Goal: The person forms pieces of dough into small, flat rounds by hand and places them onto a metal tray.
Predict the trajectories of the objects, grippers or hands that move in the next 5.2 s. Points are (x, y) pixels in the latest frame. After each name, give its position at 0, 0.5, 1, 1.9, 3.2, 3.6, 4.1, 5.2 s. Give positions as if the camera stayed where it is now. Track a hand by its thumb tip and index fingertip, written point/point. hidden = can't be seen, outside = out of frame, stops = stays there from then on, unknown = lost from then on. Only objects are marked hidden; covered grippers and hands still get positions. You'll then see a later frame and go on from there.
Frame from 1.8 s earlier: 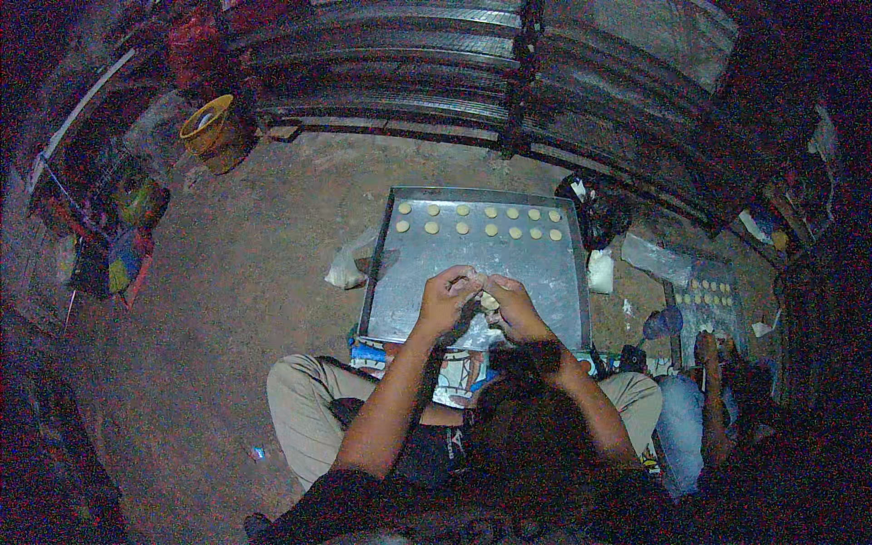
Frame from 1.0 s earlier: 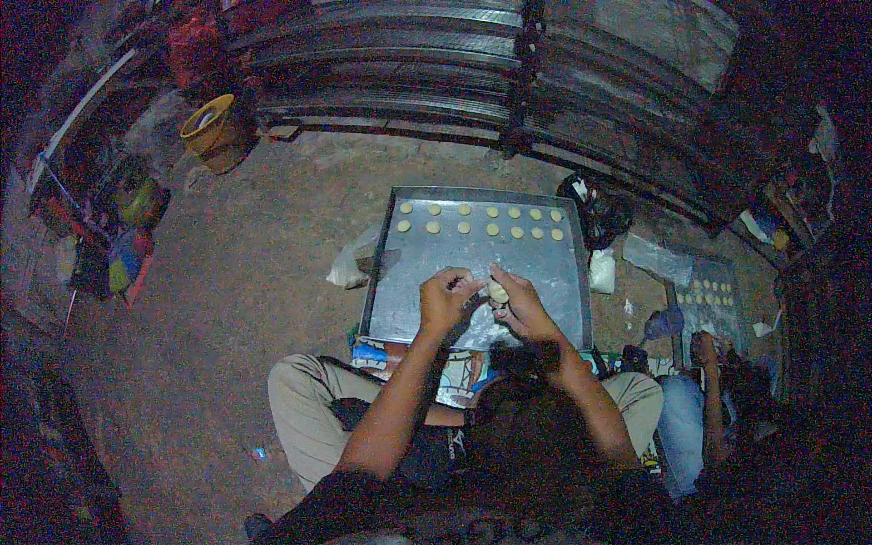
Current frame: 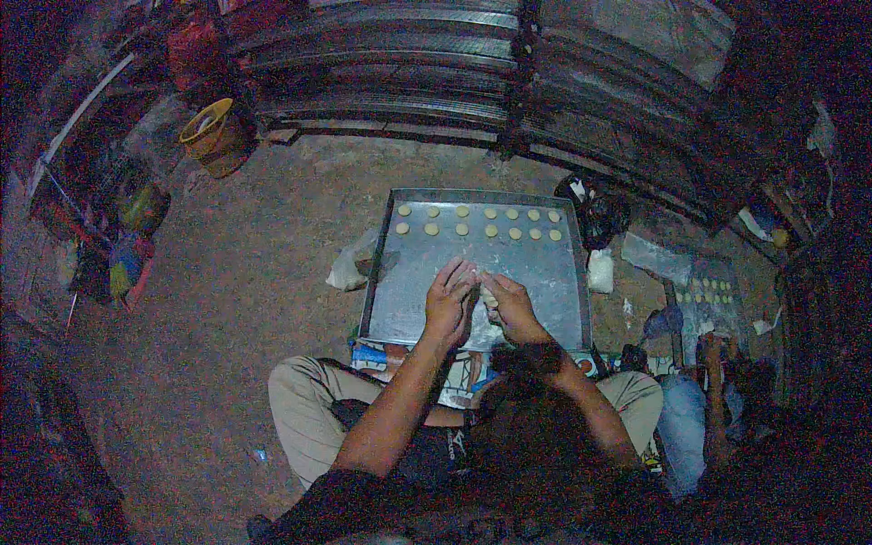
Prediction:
left hand: (472, 279)/(463, 260) (477, 280)/(462, 258) (485, 285)/(467, 259) (483, 281)/(464, 260) (478, 284)/(463, 259) (479, 281)/(463, 258) (465, 272)/(437, 250) (472, 276)/(452, 251)
right hand: (486, 275)/(480, 281) (488, 276)/(478, 278) (486, 280)/(479, 282) (485, 287)/(476, 278) (493, 281)/(475, 282) (494, 271)/(477, 279) (478, 302)/(481, 296) (469, 316)/(469, 305)

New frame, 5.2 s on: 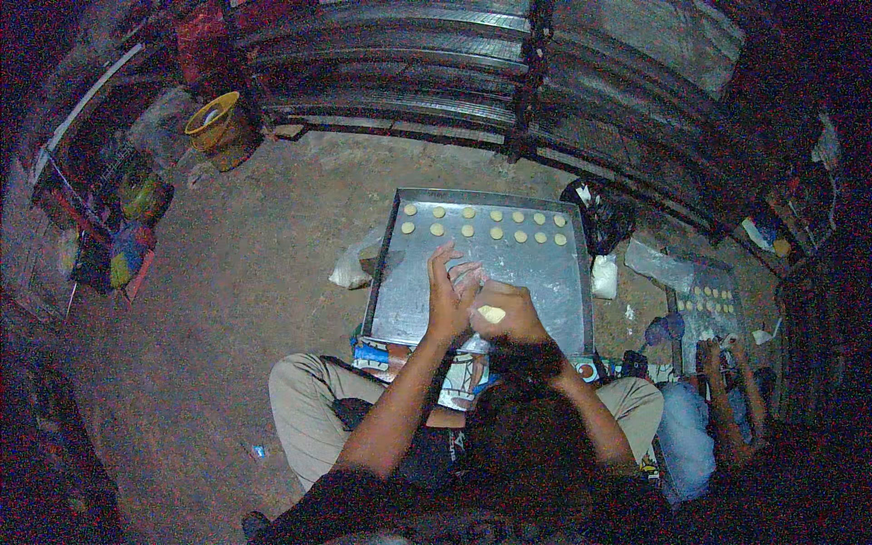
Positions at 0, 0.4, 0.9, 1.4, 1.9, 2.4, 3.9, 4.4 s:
pale lump of dough: (492, 313) (482, 318) (493, 310) (485, 315) (522, 287) (526, 282) (523, 294) (457, 300)
left hand: (476, 278)/(457, 252) (475, 278)/(445, 255) (476, 283)/(453, 255) (473, 282)/(458, 260) (479, 284)/(482, 282) (469, 281)/(471, 275) (481, 294)/(475, 299) (437, 267)/(469, 279)
right hand: (473, 318)/(474, 307) (465, 322)/(463, 308) (469, 320)/(471, 304) (466, 315)/(467, 304) (526, 269)/(518, 276) (531, 263)/(522, 271) (527, 258)/(530, 279) (470, 293)/(468, 272)

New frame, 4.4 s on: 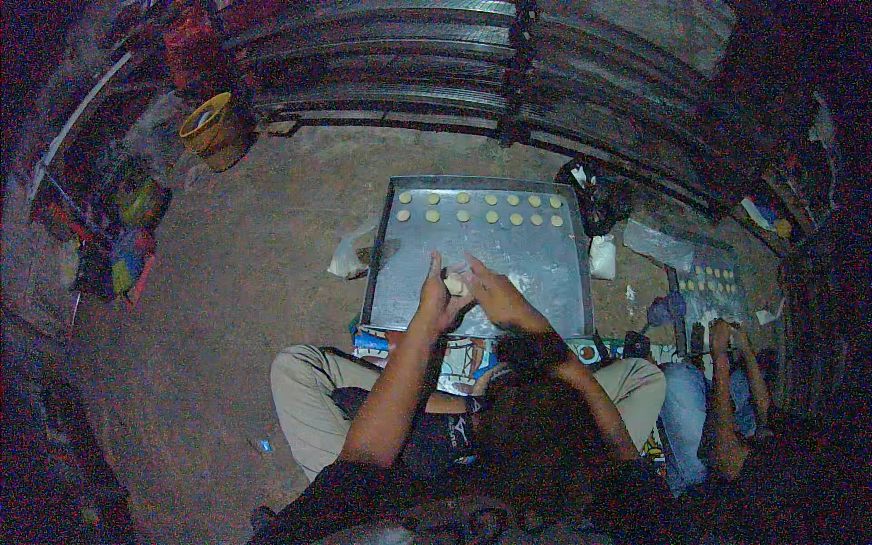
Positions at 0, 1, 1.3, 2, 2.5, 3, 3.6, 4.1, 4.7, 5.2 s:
pale lump of dough: (455, 285) (556, 279) (530, 261) (507, 276) (535, 276) (525, 277) (513, 279) (491, 307) (532, 299) hidden
left hand: (435, 252)/(467, 264) (487, 290)/(470, 269) (471, 288)/(457, 272) (481, 294)/(469, 283) (477, 288)/(468, 278) (473, 291)/(463, 282) (456, 287)/(446, 278) (460, 292)/(451, 285) (455, 289)/(446, 284) (450, 292)/(444, 288)
right hand: (468, 277)/(465, 257) (580, 234)/(562, 250) (528, 267)/(537, 245) (508, 282)/(508, 280) (538, 277)/(540, 265) (484, 320)/(494, 318) (515, 283)/(513, 269) (487, 329)/(489, 322) (532, 308)/(534, 304) (476, 326)/(479, 323)

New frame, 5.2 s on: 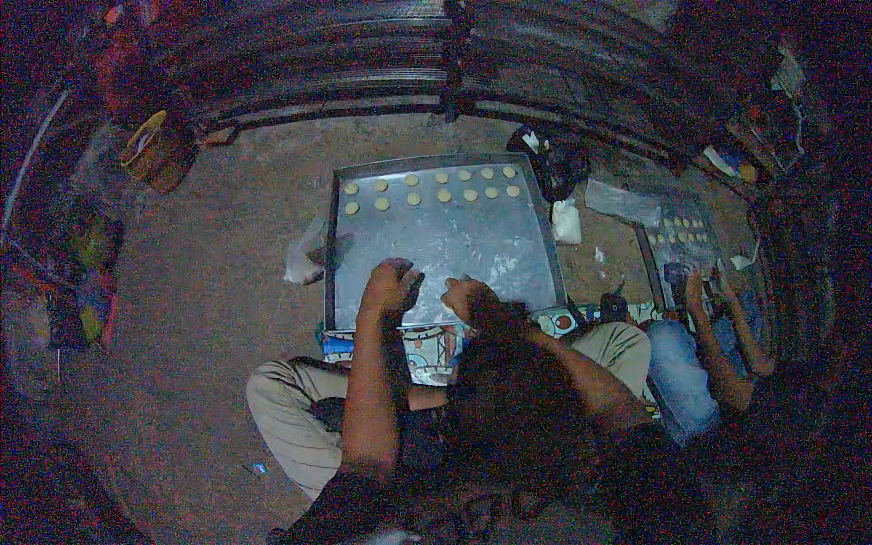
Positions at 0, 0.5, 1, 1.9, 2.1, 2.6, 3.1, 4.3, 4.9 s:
left hand: (416, 275)/(409, 271) (424, 275)/(418, 270) (421, 284)/(413, 282) (450, 266)/(449, 272) (451, 272)/(445, 268) (458, 280)/(448, 261) (447, 263)/(440, 268) (453, 263)/(450, 257) (443, 259)/(443, 240)
right hand: (449, 306)/(452, 302) (508, 254)/(521, 250) (459, 291)/(461, 289) (456, 263)/(450, 257) (457, 265)/(455, 259) (466, 260)/(462, 249) (450, 275)/(454, 263) (455, 261)/(450, 248) (450, 259)/(449, 276)

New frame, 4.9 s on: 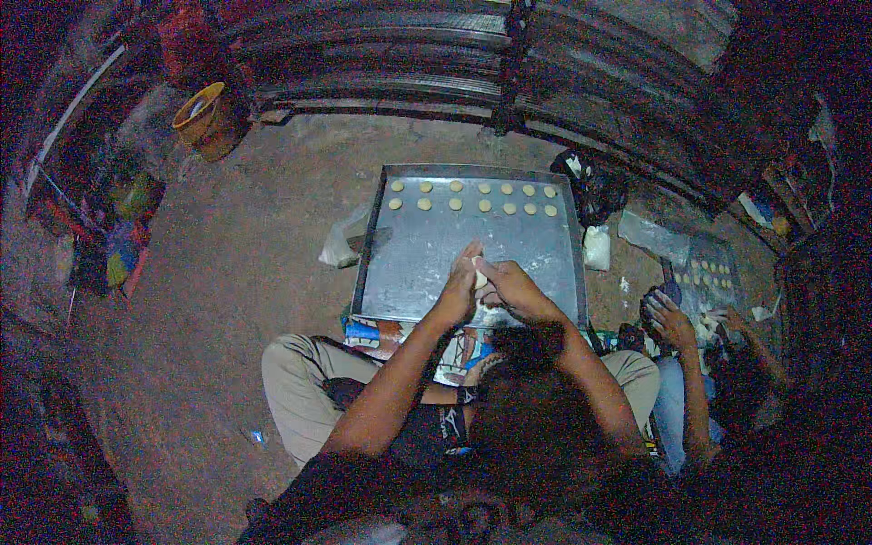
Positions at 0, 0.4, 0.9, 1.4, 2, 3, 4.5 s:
pale lump of dough: (481, 278) (484, 272) (472, 256) (474, 260) (484, 263) (477, 254) (470, 262)
right hand: (479, 265)/(475, 282) (482, 253)/(478, 276) (484, 253)/(473, 259) (486, 249)/(472, 247) (484, 257)/(476, 262) (484, 253)/(480, 253) (474, 257)/(470, 277)

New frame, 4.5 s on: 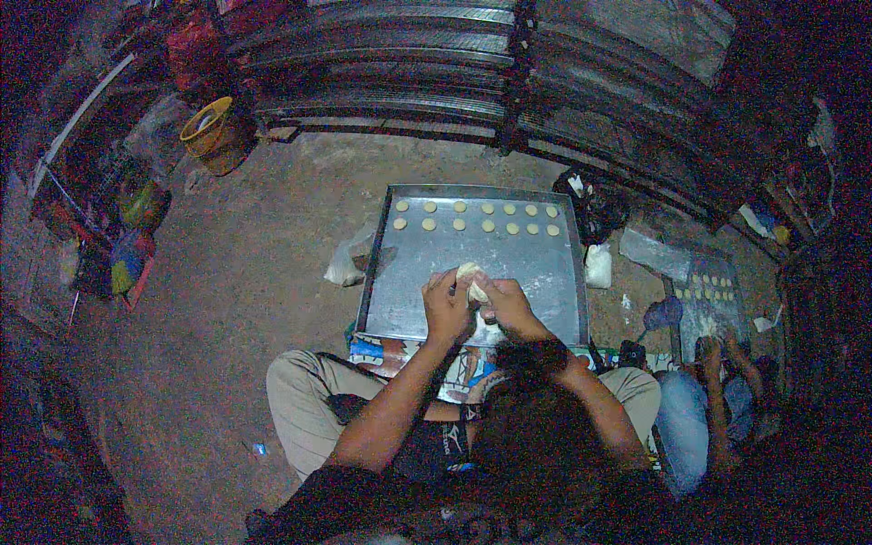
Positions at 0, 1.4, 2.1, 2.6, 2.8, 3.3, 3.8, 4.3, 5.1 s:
pale lump of dough: (471, 282) (475, 289) (463, 288) (516, 259) (558, 273) (476, 320) (468, 324) (514, 300) (462, 326)
left hand: (466, 277)/(466, 274) (468, 279)/(479, 283) (444, 269)/(451, 270) (469, 281)/(434, 255) (452, 281)/(431, 265) (450, 285)/(438, 283) (451, 287)/(441, 285) (449, 291)/(439, 291) (444, 300)/(428, 303)
right hand: (476, 277)/(472, 296) (478, 295)/(489, 303) (468, 290)/(463, 293) (514, 265)/(517, 264) (554, 274)/(557, 274) (483, 317)/(492, 313) (473, 333)/(473, 316) (512, 298)/(520, 293) (471, 332)/(473, 328)

